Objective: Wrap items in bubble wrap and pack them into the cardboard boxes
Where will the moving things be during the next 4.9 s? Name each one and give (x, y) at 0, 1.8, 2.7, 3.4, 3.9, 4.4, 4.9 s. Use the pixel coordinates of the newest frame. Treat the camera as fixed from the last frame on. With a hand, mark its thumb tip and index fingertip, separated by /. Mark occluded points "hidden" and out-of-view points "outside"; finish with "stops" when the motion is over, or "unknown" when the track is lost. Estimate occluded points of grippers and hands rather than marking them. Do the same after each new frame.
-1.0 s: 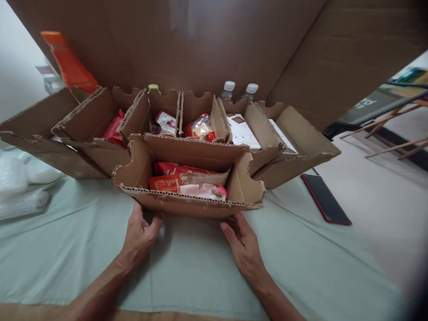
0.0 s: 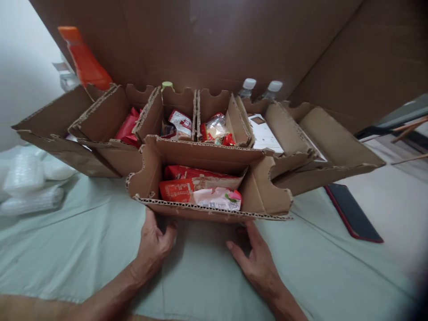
bubble wrap strip: hidden (106, 281) outside (192, 274) (193, 268) (198, 273) (196, 289)
left hand: (172, 219)/(162, 198) (57, 279)/(76, 263) (168, 306)/(173, 253) (116, 248)/(125, 228) (170, 300)/(177, 258) (137, 280)/(143, 251) (117, 266)/(117, 266)
right hand: (227, 239)/(233, 217) (237, 282)/(238, 253) (188, 299)/(180, 284) (261, 264)/(263, 251) (180, 286)/(177, 253) (283, 283)/(279, 260) (259, 289)/(261, 282)

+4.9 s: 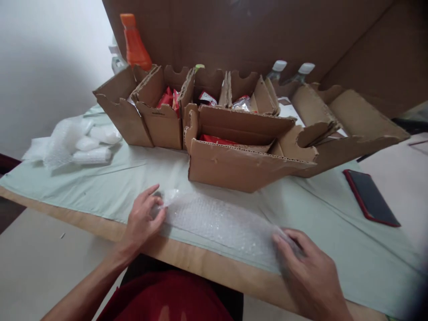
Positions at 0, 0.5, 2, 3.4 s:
bubble wrap strip: (221, 226) (157, 216) (159, 198) (160, 213)
left hand: (161, 204)/(160, 204) (165, 155)/(169, 143) (138, 229)/(148, 216) (147, 221)/(151, 206)
right hand: (274, 236)/(275, 236) (160, 285)/(153, 257) (165, 227)/(157, 226) (168, 222)/(164, 215)

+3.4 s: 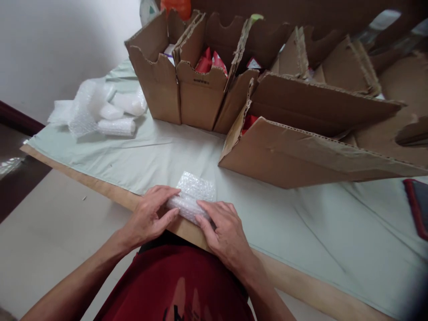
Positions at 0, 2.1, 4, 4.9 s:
cardboard box with red and pink snack packets: (311, 138) (307, 145) (304, 172) (297, 197)
bubble wrap strip: (192, 200) (403, 98) (254, 173) (254, 173)
left hand: (178, 205)/(183, 191) (243, 162)/(262, 160) (249, 184)/(231, 172) (214, 205)/(200, 180)
right hand: (200, 210)/(195, 202) (383, 109)/(395, 85) (333, 215)/(322, 201) (425, 239)/(371, 169)

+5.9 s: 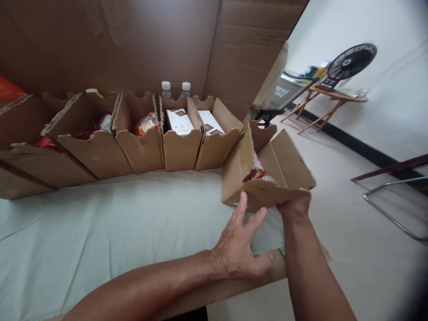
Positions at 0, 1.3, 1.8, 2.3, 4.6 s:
cardboard box with red and pink snack packets: (266, 169) (181, 161) stops
cardboard box with white carton: (217, 132) (217, 132) (230, 168) (272, 235) hidden
left hand: (274, 262)/(266, 208) (170, 243)/(179, 230) (162, 239)/(170, 228) (198, 229)/(195, 191) outside
right hand: (305, 170)/(273, 161) (220, 150)/(222, 131) (246, 214)/(243, 206) (286, 283)/(289, 269) unknown

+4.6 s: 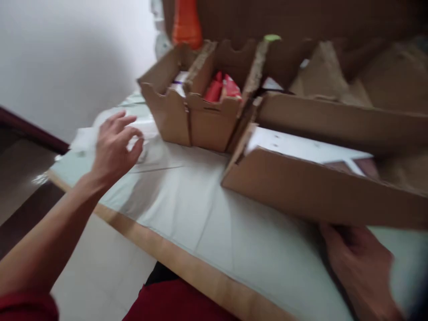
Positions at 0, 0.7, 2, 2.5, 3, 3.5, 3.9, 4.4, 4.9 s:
bubble wrap strip: (130, 132) (242, 234) (260, 246) (266, 248) (267, 249) (249, 267) (193, 237) (188, 212) (189, 208)
left hand: (140, 141)/(143, 141) (309, 302)/(309, 261) (188, 212)/(176, 185) (224, 240)/(232, 217) (203, 224)/(207, 204) (180, 196)/(178, 190) (191, 168)/(186, 142) (169, 255)/(172, 223) (170, 233)/(172, 206)

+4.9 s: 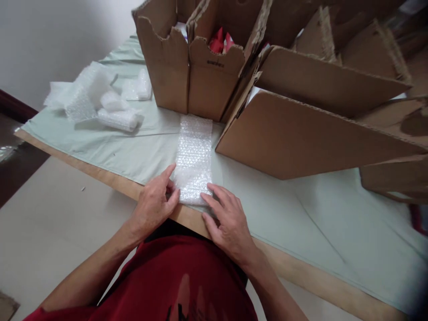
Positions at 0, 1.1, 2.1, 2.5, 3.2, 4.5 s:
bubble wrap strip: (194, 165) (197, 170) (196, 175) (196, 185) (201, 181) (293, 211)
left hand: (175, 188)/(177, 164) (182, 188)/(184, 173) (181, 186)/(184, 174) (184, 194)/(190, 181) (179, 190)/(174, 174) (221, 165)/(219, 146)
right hand: (209, 210)/(201, 196) (216, 203)/(207, 197) (205, 199)/(203, 187) (209, 199)/(205, 189) (211, 192)/(208, 182) (327, 217)/(320, 205)

